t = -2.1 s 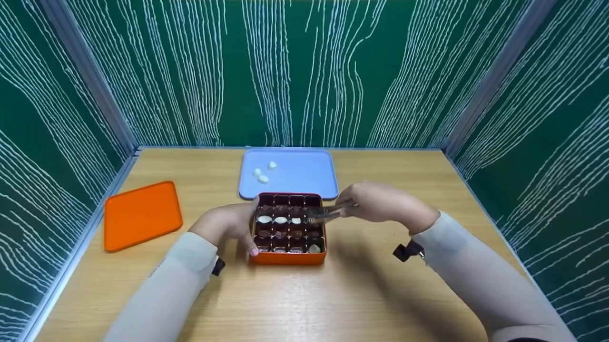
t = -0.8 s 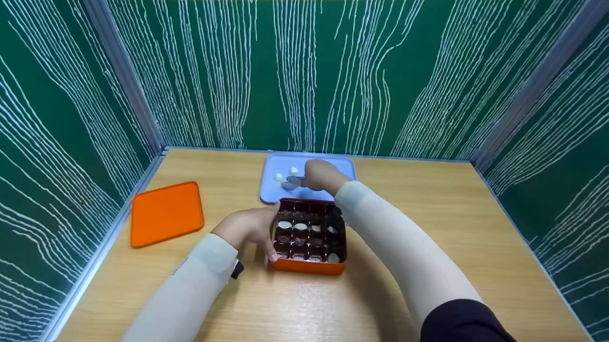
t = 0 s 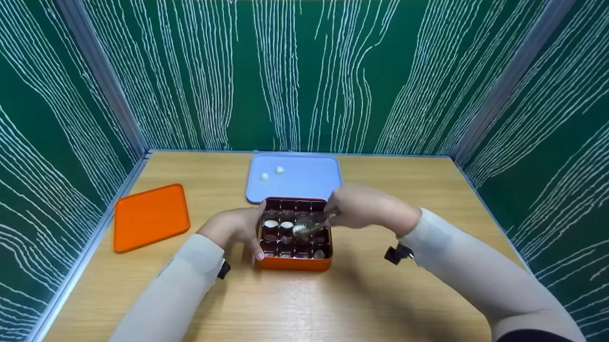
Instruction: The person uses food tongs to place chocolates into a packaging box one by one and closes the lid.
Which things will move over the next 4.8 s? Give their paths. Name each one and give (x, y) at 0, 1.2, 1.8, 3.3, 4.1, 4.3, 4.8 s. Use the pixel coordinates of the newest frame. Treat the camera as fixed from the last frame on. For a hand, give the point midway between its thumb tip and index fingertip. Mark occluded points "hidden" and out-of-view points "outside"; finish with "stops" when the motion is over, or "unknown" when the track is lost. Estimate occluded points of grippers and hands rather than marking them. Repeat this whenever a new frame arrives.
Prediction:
metal food tongs: (317, 225) (319, 241) (319, 195) (294, 184) (308, 237) stops
white chocolate: (299, 229) hidden (303, 255) stops
white chocolate: (265, 176) (265, 176) (265, 176) (276, 184) (287, 244) (286, 247) (286, 255)
right hand: (343, 224) (341, 241) (337, 204) (314, 191) (331, 240) stops

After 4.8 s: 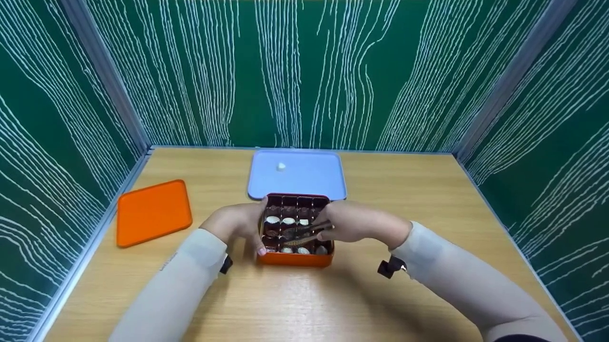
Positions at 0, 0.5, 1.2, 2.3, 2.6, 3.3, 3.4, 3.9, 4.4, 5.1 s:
metal food tongs: (308, 234) (308, 182) (290, 166) (301, 213) (294, 232) (291, 237) (291, 237) (290, 237) (292, 232) (336, 183)
white chocolate: (281, 166) (281, 166) (282, 166) (280, 216) (273, 236) (271, 242) (271, 242) (270, 242) (270, 248) (270, 248)
right hand: (331, 235) (324, 191) (306, 171) (319, 217) (316, 235) (312, 240) (313, 240) (312, 240) (313, 232) (351, 190)

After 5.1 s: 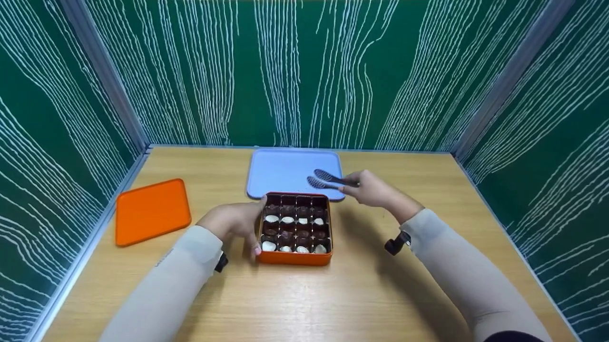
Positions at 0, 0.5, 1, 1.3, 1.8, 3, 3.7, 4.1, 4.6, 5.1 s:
metal food tongs: (335, 181) (359, 172) (363, 174) (363, 173) (369, 178) stops
orange box lid: (152, 212) (152, 212) (152, 212) (152, 212) (152, 212) (152, 210) (157, 201) (203, 157) (258, 152) (300, 178)
left hand: (276, 220) (277, 219) (277, 220) (277, 220) (277, 220) (206, 210) (201, 199) (213, 173) (256, 162) (280, 180)
right hand: (350, 188) (373, 176) (380, 182) (381, 180) (350, 187) (340, 202) (340, 203) (340, 201) (340, 178) (342, 175)

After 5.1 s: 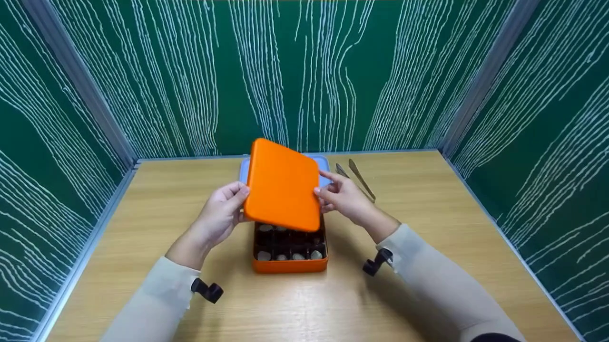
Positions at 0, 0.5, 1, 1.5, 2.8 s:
orange box lid: (284, 185) (291, 213) (289, 226) (289, 230) (289, 233)
left hand: (266, 189) (269, 224) (268, 238) (270, 241) (278, 232)
right hand: (328, 179) (334, 200) (330, 212) (328, 215) (327, 227)

